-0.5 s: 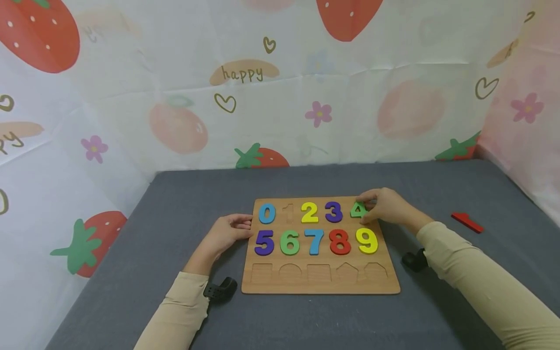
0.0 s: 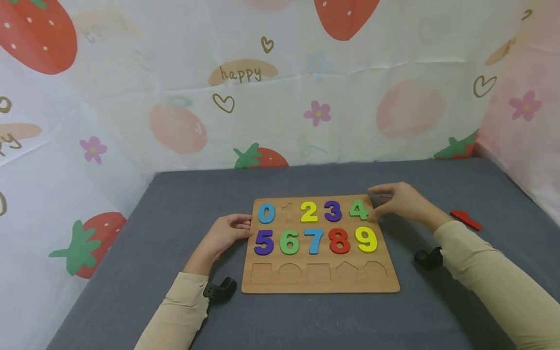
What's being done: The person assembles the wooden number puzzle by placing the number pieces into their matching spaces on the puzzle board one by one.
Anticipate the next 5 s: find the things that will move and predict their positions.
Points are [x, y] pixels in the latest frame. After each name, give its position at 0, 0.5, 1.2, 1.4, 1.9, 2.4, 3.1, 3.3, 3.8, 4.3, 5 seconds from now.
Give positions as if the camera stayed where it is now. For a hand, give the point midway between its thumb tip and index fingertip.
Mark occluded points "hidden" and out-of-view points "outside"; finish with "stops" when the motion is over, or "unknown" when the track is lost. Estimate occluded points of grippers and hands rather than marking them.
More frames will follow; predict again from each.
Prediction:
red wooden number 1: [466, 219] [466, 219] [467, 219] [467, 219] [467, 219] [458, 216] [439, 214] [440, 213] [437, 214] [390, 200] [323, 198]
right hand: [358, 200] [411, 196] [441, 206] [441, 208] [442, 212] [434, 209] [418, 208] [420, 207] [417, 202] [377, 189] [318, 188]

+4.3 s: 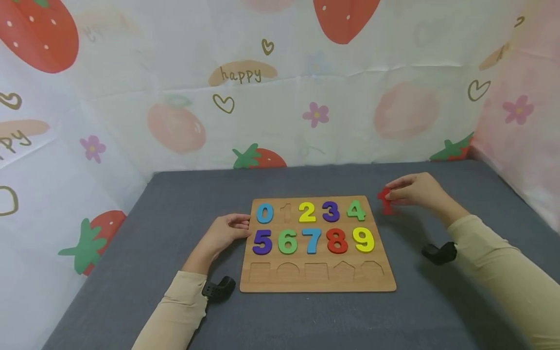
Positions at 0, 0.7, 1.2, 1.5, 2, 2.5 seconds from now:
red wooden number 1: [386, 200] [321, 199] [298, 202] [291, 207] [286, 211] [286, 212]
right hand: [374, 190] [316, 188] [295, 192] [288, 197] [284, 202] [284, 204]

